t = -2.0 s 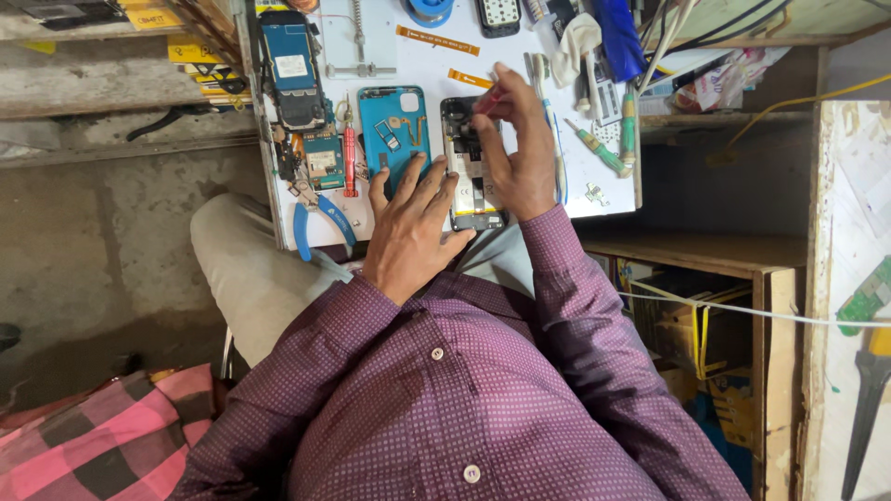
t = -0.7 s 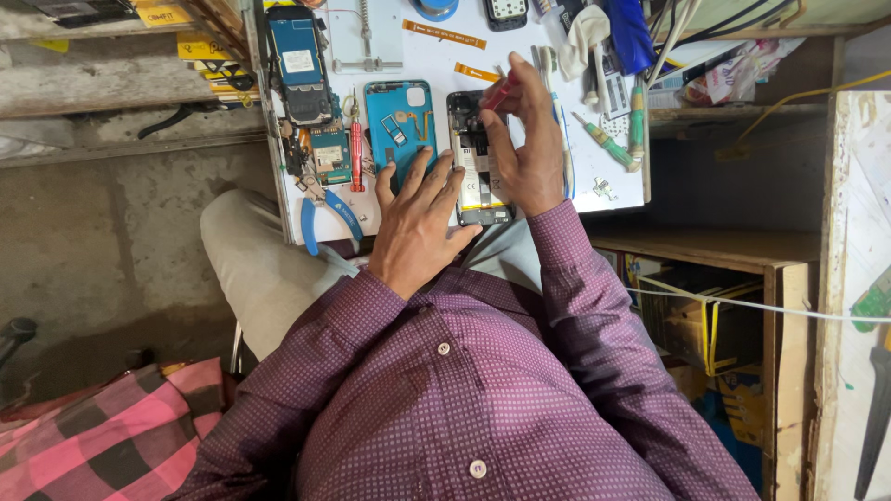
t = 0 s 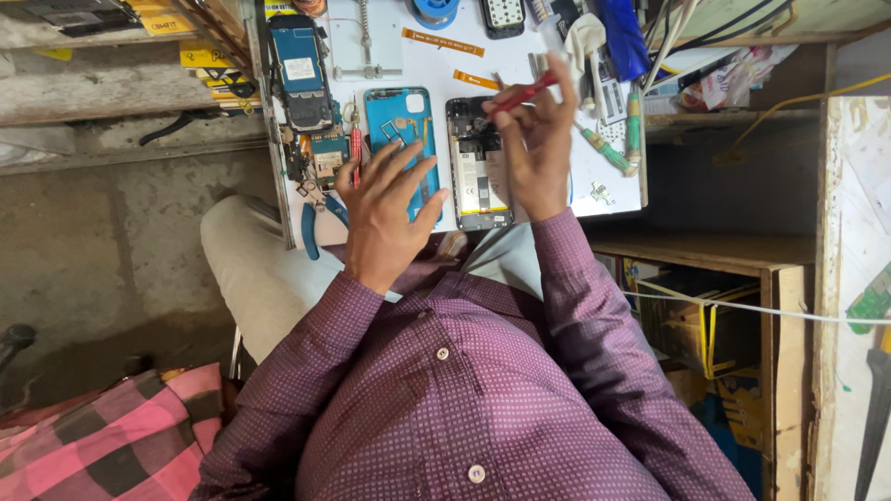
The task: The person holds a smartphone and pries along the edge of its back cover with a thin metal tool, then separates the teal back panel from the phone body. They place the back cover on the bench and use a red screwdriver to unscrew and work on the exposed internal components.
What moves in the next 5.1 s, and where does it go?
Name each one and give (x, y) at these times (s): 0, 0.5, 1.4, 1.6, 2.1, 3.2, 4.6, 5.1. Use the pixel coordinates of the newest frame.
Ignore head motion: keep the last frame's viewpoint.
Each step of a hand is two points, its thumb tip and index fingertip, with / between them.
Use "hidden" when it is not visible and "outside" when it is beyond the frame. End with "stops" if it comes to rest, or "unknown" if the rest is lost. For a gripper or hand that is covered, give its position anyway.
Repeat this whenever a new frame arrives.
red precision screwdriver: (518, 99) (499, 146) (522, 108) (507, 103) (501, 107) hidden (477, 112) (467, 114)
left hand: (444, 194)/(431, 162) (446, 193)/(441, 181) (458, 209)/(442, 183) (472, 227)/(450, 181) (474, 228)/(451, 186) stops
right hand: (497, 115)/(554, 60) (486, 160)/(539, 99) (504, 123)/(567, 66) (486, 121)/(537, 65) (482, 122)/(529, 66) (458, 127)/(445, 83) (467, 128)/(491, 78) (456, 133)/(449, 98)

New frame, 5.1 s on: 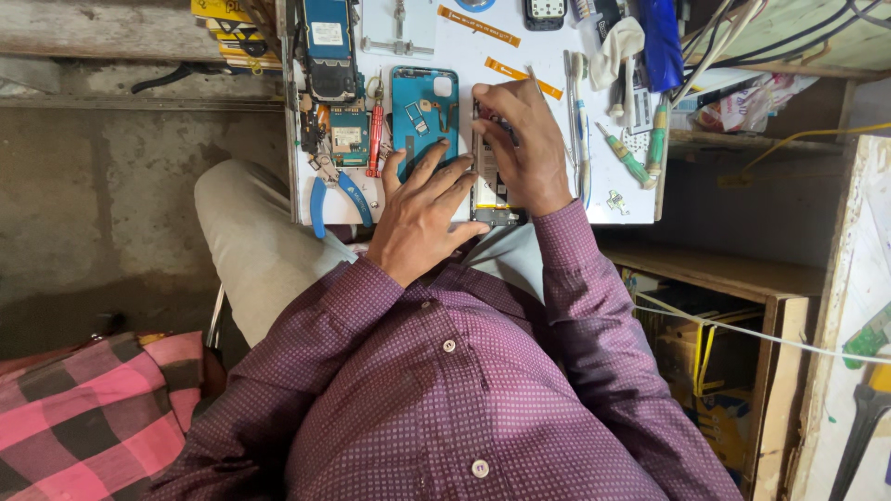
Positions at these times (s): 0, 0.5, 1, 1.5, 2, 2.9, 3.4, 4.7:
right hand: (481, 123)/(483, 85) (481, 127)/(488, 79) (491, 109)/(504, 71) (500, 109)/(511, 60) (501, 109)/(519, 56) (487, 117)/(523, 58) (499, 114)/(530, 54) (493, 114)/(530, 56)

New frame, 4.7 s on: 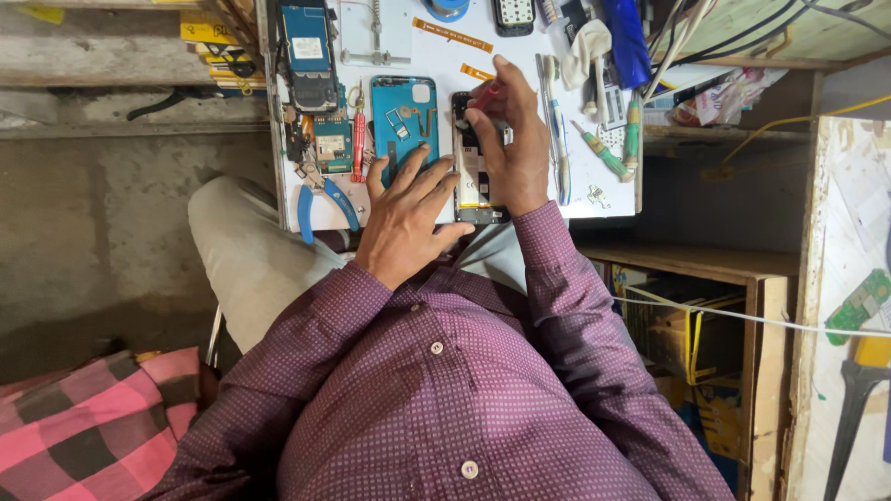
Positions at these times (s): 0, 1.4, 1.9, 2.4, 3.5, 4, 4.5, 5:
red precision screwdriver: (484, 97) (581, 180) (574, 178) (563, 185) (559, 124) (565, 91) (561, 90) (544, 87)
left hand: (471, 229)/(453, 178) (404, 133)/(395, 121) (365, 186)/(352, 162) (273, 171)/(270, 159) (467, 223)/(444, 139) (481, 246)/(469, 139) stops
right hand: (472, 118)/(502, 59) (567, 188)/(627, 148) (560, 186)/(616, 149) (549, 192)/(600, 153) (546, 133)/(594, 92) (549, 98)/(612, 62) (544, 97)/(601, 62) (516, 108)/(524, 74)

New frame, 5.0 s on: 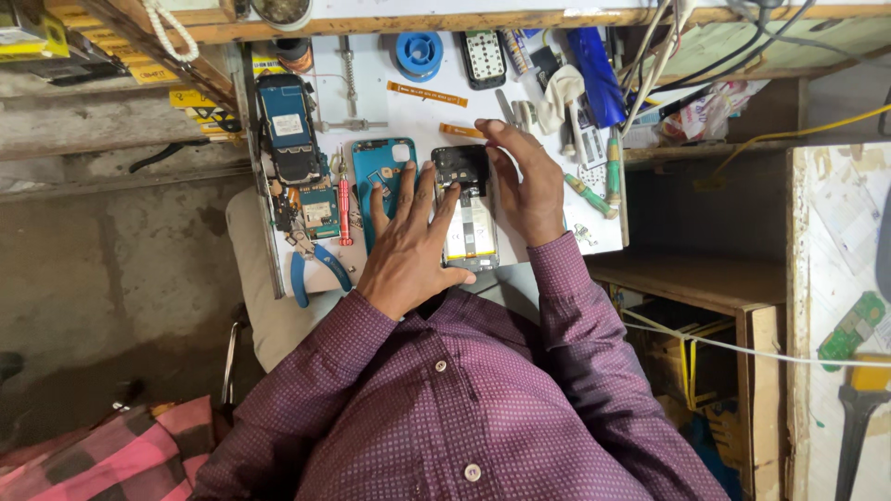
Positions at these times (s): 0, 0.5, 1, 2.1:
red precision screwdriver: (520, 131) (501, 133) (511, 121) (511, 123)
right hand: (494, 153)/(497, 125) (494, 145)/(505, 110) (512, 129)/(527, 87) (495, 134)/(525, 90)

